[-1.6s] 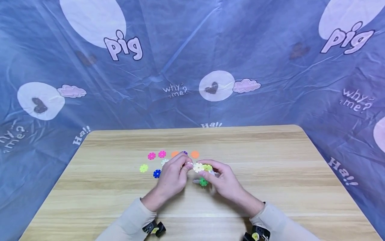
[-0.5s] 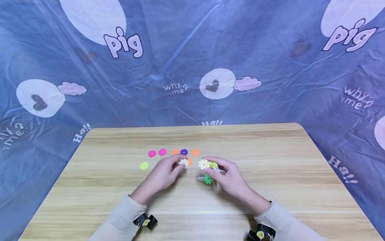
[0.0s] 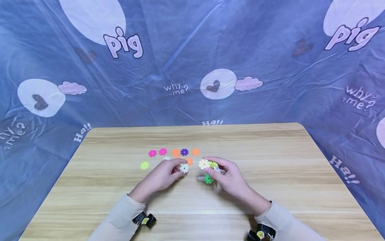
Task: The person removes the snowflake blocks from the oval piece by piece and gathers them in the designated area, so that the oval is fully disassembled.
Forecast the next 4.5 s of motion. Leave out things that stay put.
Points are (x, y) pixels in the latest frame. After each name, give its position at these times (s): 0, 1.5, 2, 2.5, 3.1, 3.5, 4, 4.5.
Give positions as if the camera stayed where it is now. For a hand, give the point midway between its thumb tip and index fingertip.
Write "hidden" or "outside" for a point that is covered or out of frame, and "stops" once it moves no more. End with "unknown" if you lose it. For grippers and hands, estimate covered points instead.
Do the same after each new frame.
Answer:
white snowflake block: (204, 164) (202, 167) (196, 164) (192, 163) (192, 163) stops
yellow-green snowflake block: (213, 165) (211, 168) (204, 164) (200, 164) stops
white snowflake block: (217, 169) (216, 172) (210, 168) stops
left hand: (189, 170) (201, 173) (197, 167) (198, 167) (197, 166) (196, 168) (196, 166) (194, 162)

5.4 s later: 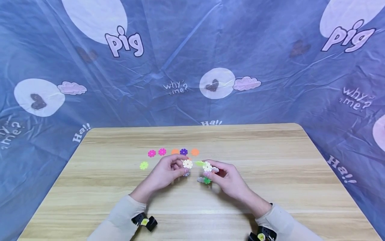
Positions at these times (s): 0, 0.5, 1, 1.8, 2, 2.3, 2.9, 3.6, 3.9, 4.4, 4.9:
white snowflake block: (188, 164) (193, 163) (195, 163) stops
yellow-green snowflake block: (200, 163) (202, 164) (203, 163) (203, 164) (201, 164) (198, 165) (195, 162) (195, 162) (194, 163) (192, 167) (195, 172)
left hand: (191, 167) (197, 165) (200, 165) (201, 155) (205, 166) (205, 169) (202, 166) (202, 163) (200, 164) (197, 169) (199, 172)

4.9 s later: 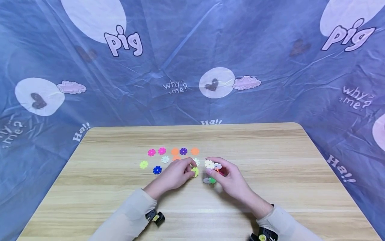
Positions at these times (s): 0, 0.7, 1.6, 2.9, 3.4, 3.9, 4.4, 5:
white snowflake block: (209, 164) (210, 164) (200, 166) (199, 171) (199, 169) (197, 168) (197, 163) (202, 160)
white snowflake block: (218, 166) (218, 166) (206, 166) (205, 170) (204, 169) (204, 167) (206, 165) (209, 164)
orange snowflake block: (218, 171) (219, 171) (212, 169) (210, 173) (209, 172) (210, 169) (213, 168) (215, 168)
pink, green and white snowflake block chain: (212, 180) (213, 180) (220, 178) (217, 191) hidden hidden hidden hidden
left hand: (199, 172) (200, 170) (203, 168) (203, 173) (203, 171) (202, 170) (201, 166) (205, 161)
right hand: (211, 167) (212, 168) (210, 172) (209, 176) (208, 175) (210, 172) (212, 171) (214, 171)

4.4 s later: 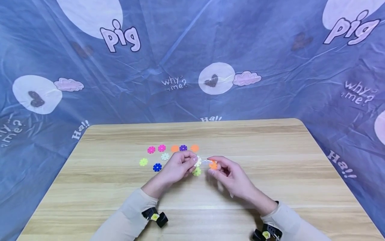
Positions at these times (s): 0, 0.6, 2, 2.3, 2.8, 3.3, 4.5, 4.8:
white snowflake block: (197, 161) (202, 158) (204, 153) stops
left hand: (202, 163) (205, 159) (210, 159) (211, 167) stops

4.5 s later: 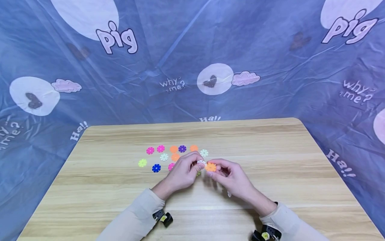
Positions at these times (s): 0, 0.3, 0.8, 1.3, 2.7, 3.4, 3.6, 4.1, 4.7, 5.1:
white snowflake block: (202, 162) (201, 162) (204, 164) (207, 166) stops
right hand: (212, 171) (214, 169) (217, 168) (219, 169) (218, 168) (215, 170) (220, 167) (231, 176) (229, 174) (229, 170)

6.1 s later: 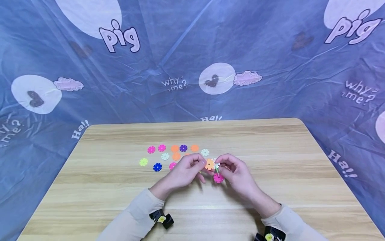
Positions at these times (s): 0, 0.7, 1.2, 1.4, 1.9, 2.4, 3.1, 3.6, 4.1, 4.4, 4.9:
orange snowflake block: (209, 164) (209, 162) (207, 161) (207, 159) (211, 157) (216, 160) stops
pink, green and white snowflake block chain: (217, 168) (217, 164) (217, 162) (218, 162) (223, 163) (223, 163) (221, 165) (215, 166) (211, 166) (209, 166) (205, 169)
left hand: (211, 167) (210, 166) (208, 164) (207, 162) (213, 160) (218, 163) (218, 157) (211, 164) (210, 167) (209, 167) (203, 169)
right hand: (221, 169) (221, 164) (222, 162) (223, 162) (227, 163) (228, 163) (227, 166) (220, 167) (216, 169) (212, 169) (208, 172)

